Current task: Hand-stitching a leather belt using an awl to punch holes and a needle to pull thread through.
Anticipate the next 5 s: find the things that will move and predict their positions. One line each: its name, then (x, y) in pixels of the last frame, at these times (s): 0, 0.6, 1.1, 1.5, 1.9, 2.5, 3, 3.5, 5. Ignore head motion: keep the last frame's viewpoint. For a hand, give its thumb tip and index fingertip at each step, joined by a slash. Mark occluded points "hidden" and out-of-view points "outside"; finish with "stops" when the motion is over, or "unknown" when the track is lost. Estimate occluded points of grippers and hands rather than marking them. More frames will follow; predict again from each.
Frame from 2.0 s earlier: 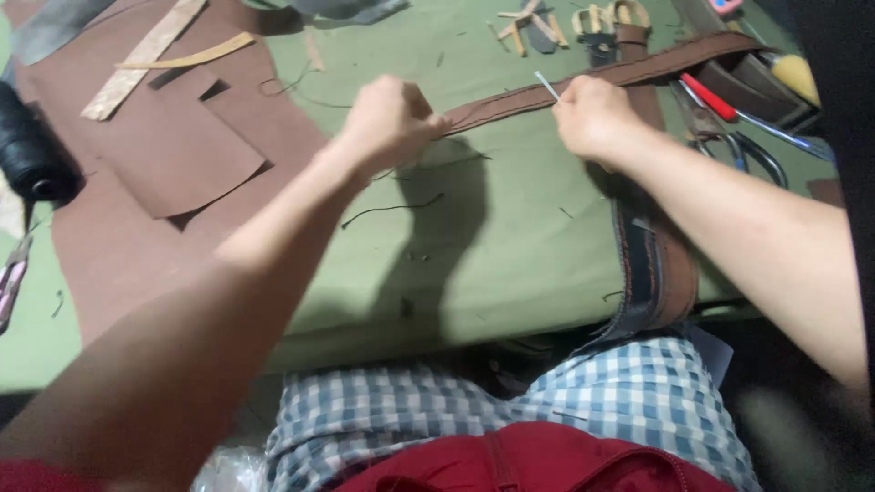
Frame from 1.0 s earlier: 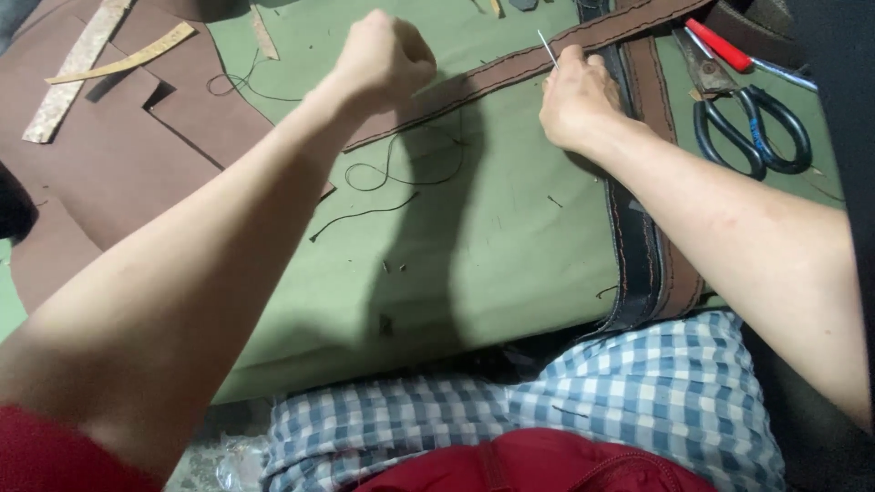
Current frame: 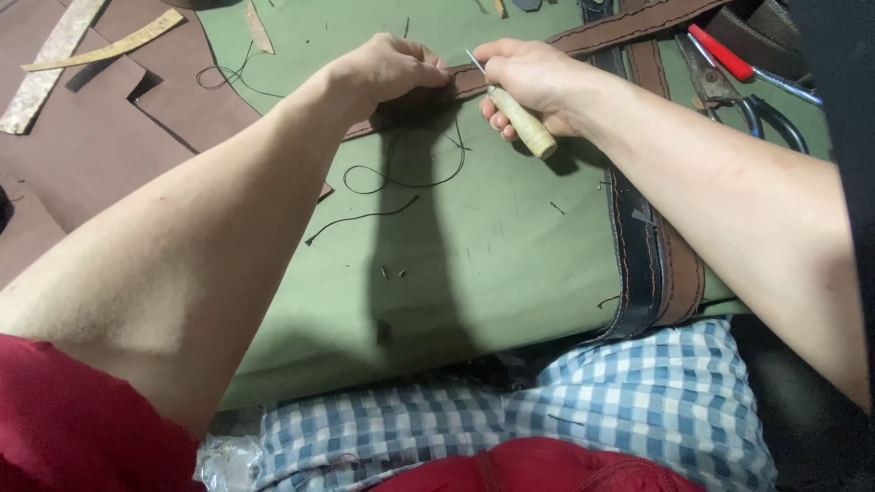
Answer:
brown stitched leather belt: (526, 63) (539, 52) (539, 52) (538, 49) (543, 42) (546, 55) (551, 59) (535, 56) (546, 32)
wooden-handled awl: (517, 116) (508, 123) (505, 122) (502, 116) (504, 109) (502, 130) (496, 137) (480, 135) (487, 160)
left hand: (451, 78)/(442, 80) (447, 76)/(440, 82) (440, 76)/(447, 81) (441, 76)/(445, 77) (447, 74)/(447, 74) (424, 66)/(443, 77) (429, 74)/(447, 77) (434, 57)/(436, 63) (450, 40)/(445, 73)
right hand: (495, 80)/(474, 53) (485, 91)/(470, 53) (482, 89)/(469, 53) (477, 88)/(466, 57) (475, 81)/(468, 49) (476, 84)/(460, 67) (475, 87)/(460, 66) (464, 71)/(456, 49) (477, 43)/(466, 42)

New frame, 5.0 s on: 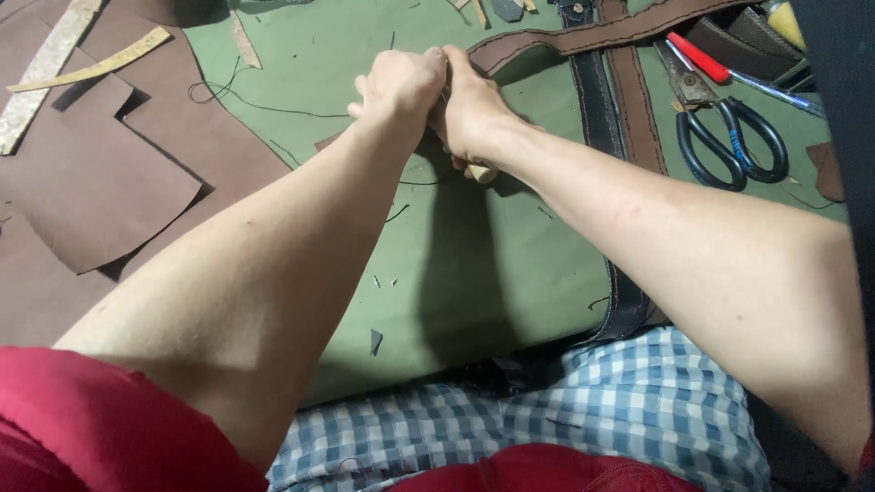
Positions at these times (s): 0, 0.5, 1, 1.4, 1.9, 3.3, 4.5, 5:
brown stitched leather belt: (526, 42) (534, 41) (546, 50) (518, 47) (523, 58) (515, 53) stops
wooden-handled awl: (474, 168) (469, 174) (465, 179) (463, 152) (465, 135) (458, 136) (452, 136) (450, 127)
long black stitching thread: (246, 101) (246, 101) (246, 101) (246, 101) (246, 101) (300, 113) (304, 104) (417, 65)
left hand: (434, 52)/(431, 83) (432, 65)/(430, 95) (424, 83)/(425, 105) (418, 82)/(429, 95) (405, 84)/(409, 86) (400, 83)/(401, 88) (398, 50)/(387, 59) (422, 51)/(414, 52)
right hand: (459, 55)/(450, 54) (452, 54)/(423, 106) (458, 67)/(424, 102) (431, 98)/(450, 55) (421, 85)/(438, 52) (430, 117)/(439, 54) (421, 114)/(431, 58) (424, 116)/(432, 60)

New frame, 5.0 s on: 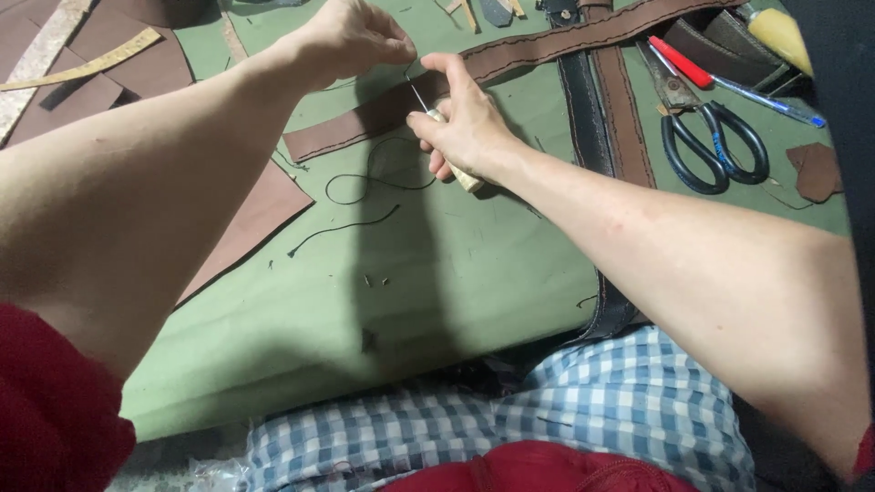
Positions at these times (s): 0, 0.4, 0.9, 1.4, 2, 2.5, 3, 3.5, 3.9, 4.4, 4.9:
brown stitched leather belt: (509, 55) (507, 57) (501, 58) (508, 56) (513, 58) (516, 56) (514, 57) (511, 58) (510, 60) (525, 61) (520, 63)
wooden-handled awl: (443, 130) (443, 129) (444, 136) (438, 137) (426, 117) (431, 138) (432, 156) (430, 153) (433, 123) (441, 159) (442, 164)
long black stitching thread: (410, 68) (398, 73) (239, 95) (244, 102) (244, 101) (245, 102) (243, 100) (242, 102) (241, 99) stops
left hand: (415, 55)/(408, 56) (404, 78)/(382, 84) (366, 69)/(367, 68) (402, 88)/(395, 97) (398, 95)/(398, 97) (400, 90)/(396, 98) (409, 97)/(402, 100) (398, 97)/(398, 105) (394, 95)/(402, 101) (404, 91)/(396, 102) (396, 82)/(393, 94)
right hand: (417, 118)/(425, 63) (417, 124)/(426, 66) (414, 120)/(425, 64) (429, 122)/(439, 53) (424, 120)/(418, 88) (421, 121)/(419, 80) (412, 121)/(418, 85) (410, 116)/(400, 101) (414, 112)/(401, 102) (400, 103)/(413, 66) (416, 112)/(408, 61)

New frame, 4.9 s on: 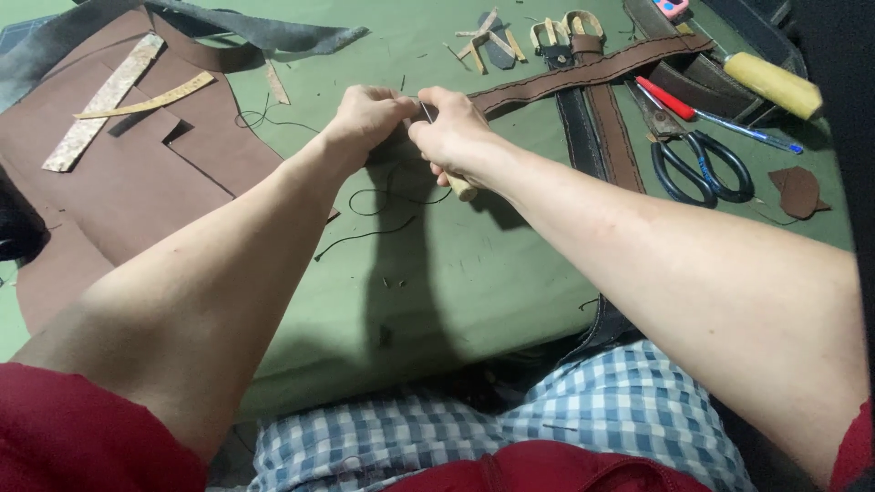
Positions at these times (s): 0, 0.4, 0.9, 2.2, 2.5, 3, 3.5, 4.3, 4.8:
wooden-handled awl: (453, 176) (456, 180) (458, 181) (443, 148) (442, 152) (450, 173) (447, 171) (443, 157) (446, 163)
left hand: (413, 109)/(411, 119) (411, 112)/(403, 124) (415, 115)/(407, 127) (413, 108)/(411, 116) (411, 106)/(400, 123) (410, 106)/(393, 125) (407, 105)/(394, 124) (404, 105)/(396, 120) (407, 107)/(406, 116)
right hand: (431, 129)/(424, 90) (430, 137)/(424, 96) (427, 137)/(421, 97) (423, 125)/(411, 108) (418, 125)/(421, 90) (426, 136)/(418, 90) (420, 135)/(415, 86) (425, 138)/(424, 73) (424, 132)/(414, 90)

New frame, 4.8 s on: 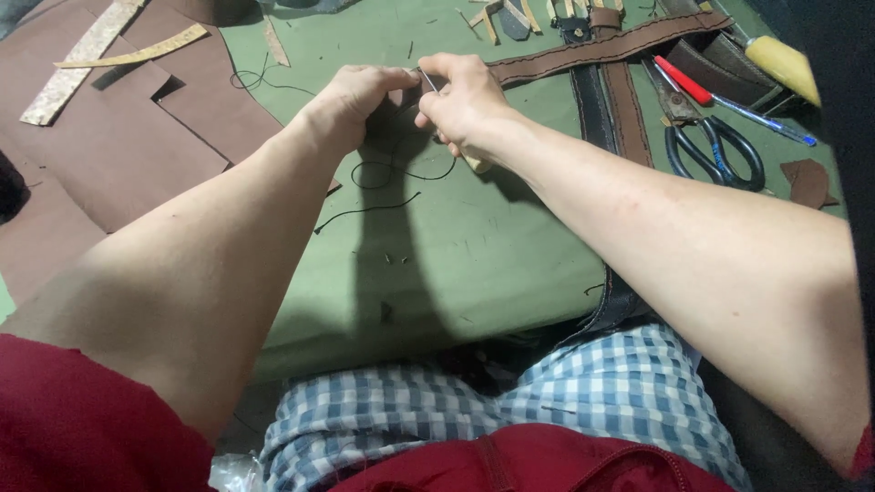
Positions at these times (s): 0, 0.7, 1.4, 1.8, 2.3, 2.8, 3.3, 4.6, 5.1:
wooden-handled awl: (458, 139) (459, 144) (459, 145) (463, 143) (454, 145) (461, 141) (454, 138) (532, 155) (545, 174)
right hand: (437, 104)/(427, 58) (432, 103)/(433, 59) (434, 107)/(442, 57) (438, 108)/(437, 50) (421, 112)/(426, 66) (438, 104)/(415, 55) (412, 101)/(423, 61) (503, 135)/(507, 89) (433, 60)/(438, 77)

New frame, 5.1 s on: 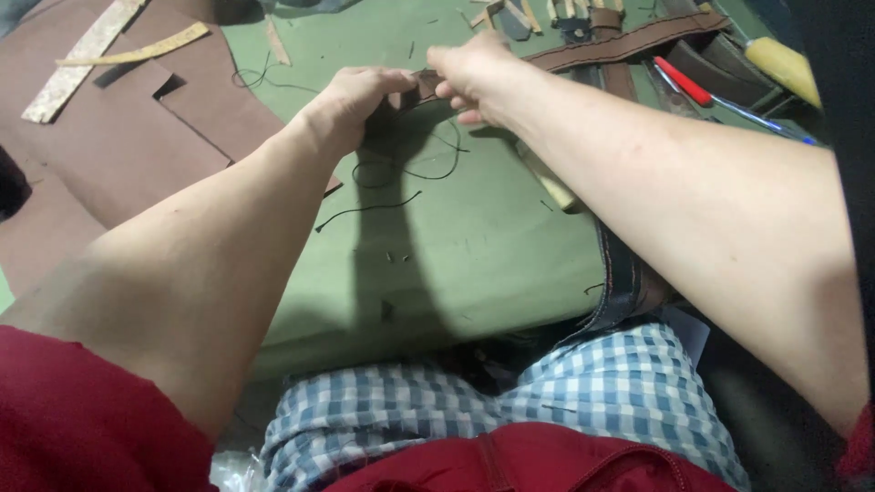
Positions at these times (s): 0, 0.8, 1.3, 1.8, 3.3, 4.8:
brown stitched leather belt: (536, 63) (530, 59) (536, 57) (535, 56) (536, 57) (516, 67)
long black stitching thread: (276, 85) (276, 85) (255, 72) hidden (298, 84) (293, 86)
left hand: (413, 80)/(417, 85) (400, 70)/(405, 72) (394, 67)/(396, 77) (388, 76)/(379, 86) (429, 85)/(416, 84) (414, 82)/(406, 103)
right hand: (435, 58)/(439, 75) (437, 50)/(432, 80) (430, 81)/(433, 79) (428, 80)/(429, 81) (430, 77)/(432, 80) (425, 99)/(436, 98)

